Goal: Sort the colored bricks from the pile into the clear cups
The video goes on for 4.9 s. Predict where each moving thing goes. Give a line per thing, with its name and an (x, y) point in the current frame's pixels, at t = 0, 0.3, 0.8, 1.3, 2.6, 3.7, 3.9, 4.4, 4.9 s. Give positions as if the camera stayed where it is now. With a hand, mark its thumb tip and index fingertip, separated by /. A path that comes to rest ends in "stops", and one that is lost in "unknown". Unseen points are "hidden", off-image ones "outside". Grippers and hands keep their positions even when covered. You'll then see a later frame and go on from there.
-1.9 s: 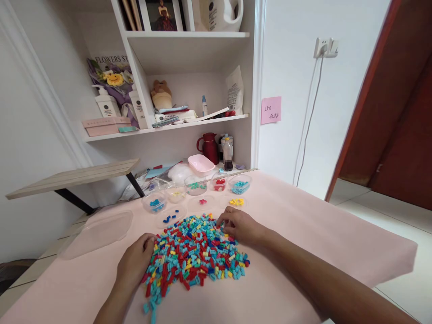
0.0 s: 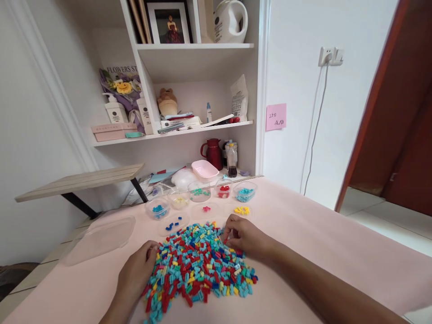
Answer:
small red brick: hidden (225, 233) (228, 227) (227, 192) hidden hidden hidden hidden hidden
small blue brick: hidden hidden hidden hidden hidden hidden hidden (223, 235) (167, 192)
right hand: (230, 246)/(225, 243) (226, 236)/(227, 234) (226, 231)/(230, 226) (230, 196)/(230, 196) (236, 236)/(229, 237) (235, 243)/(225, 239) (235, 244)/(228, 243) (226, 235)/(221, 238) (170, 194)/(168, 194)

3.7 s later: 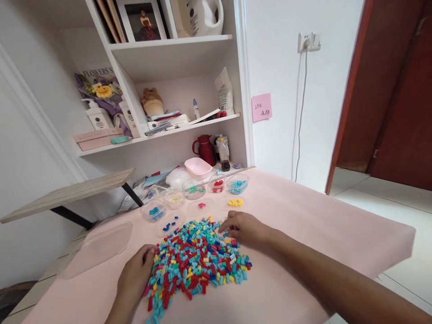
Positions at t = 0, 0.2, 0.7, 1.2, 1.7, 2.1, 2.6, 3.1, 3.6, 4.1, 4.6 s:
small blue brick: hidden hidden (217, 230) (159, 194) hidden hidden hidden hidden hidden hidden hidden
small teal green brick: hidden hidden hidden hidden hidden hidden hidden hidden hidden (217, 226) (214, 216)
right hand: (230, 235)/(220, 233) (230, 236)/(224, 236) (220, 229)/(216, 232) (163, 197)/(160, 197) (177, 189)/(174, 191) (216, 207)/(214, 211) (224, 219)/(218, 220) (225, 223)/(217, 229) (228, 235)/(219, 231) (223, 230)/(217, 228) (215, 217)/(214, 216)

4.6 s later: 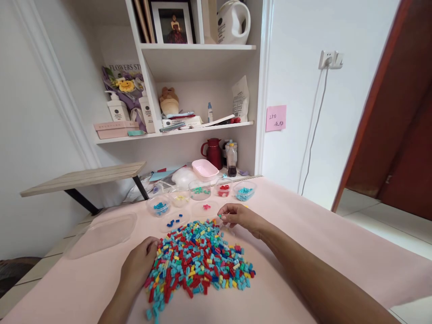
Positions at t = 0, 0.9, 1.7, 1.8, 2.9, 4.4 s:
small light blue brick: hidden hidden hidden hidden (223, 231) (245, 180)
right hand: (222, 218)/(221, 218) (221, 219)/(220, 217) (210, 180)/(209, 179) (211, 185)/(210, 184) (228, 232)/(223, 231) (245, 181)/(245, 181)

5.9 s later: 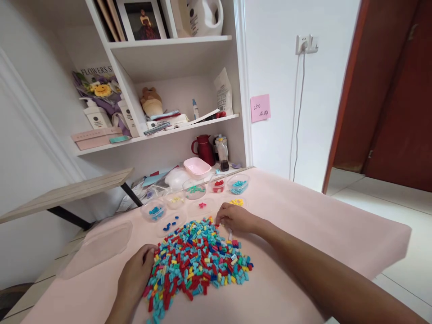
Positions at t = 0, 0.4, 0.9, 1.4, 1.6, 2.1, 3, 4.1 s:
small red brick: hidden hidden (222, 230) (222, 230) (222, 230) (223, 229) (218, 172) hidden
right hand: (225, 221)/(216, 225) (221, 222)/(211, 223) (227, 225)/(219, 228) (226, 228)/(220, 227) (226, 230)/(221, 228) (228, 229)/(224, 230) (219, 173)/(218, 172) (223, 230)/(222, 229)

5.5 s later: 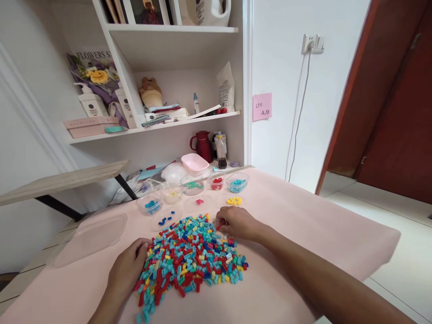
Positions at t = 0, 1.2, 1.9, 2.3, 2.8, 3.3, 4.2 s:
small red brick: (218, 228) (226, 189) hidden hidden hidden hidden hidden
right hand: (222, 230)/(219, 229) (230, 189)/(227, 192) (231, 198)/(231, 200) (216, 201)/(214, 206) (230, 205)/(231, 209) (233, 243)/(226, 245) (223, 249)/(208, 224)

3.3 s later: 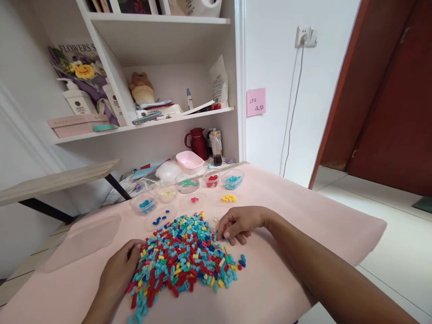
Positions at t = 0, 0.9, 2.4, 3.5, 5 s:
pile of mixed colored bricks: (182, 255) (183, 256) (176, 253) (178, 246) (178, 246)
right hand: (227, 240)/(220, 242) (216, 248)/(201, 222) (203, 218)/(197, 211) (224, 230)/(225, 229) (257, 217)/(251, 202)

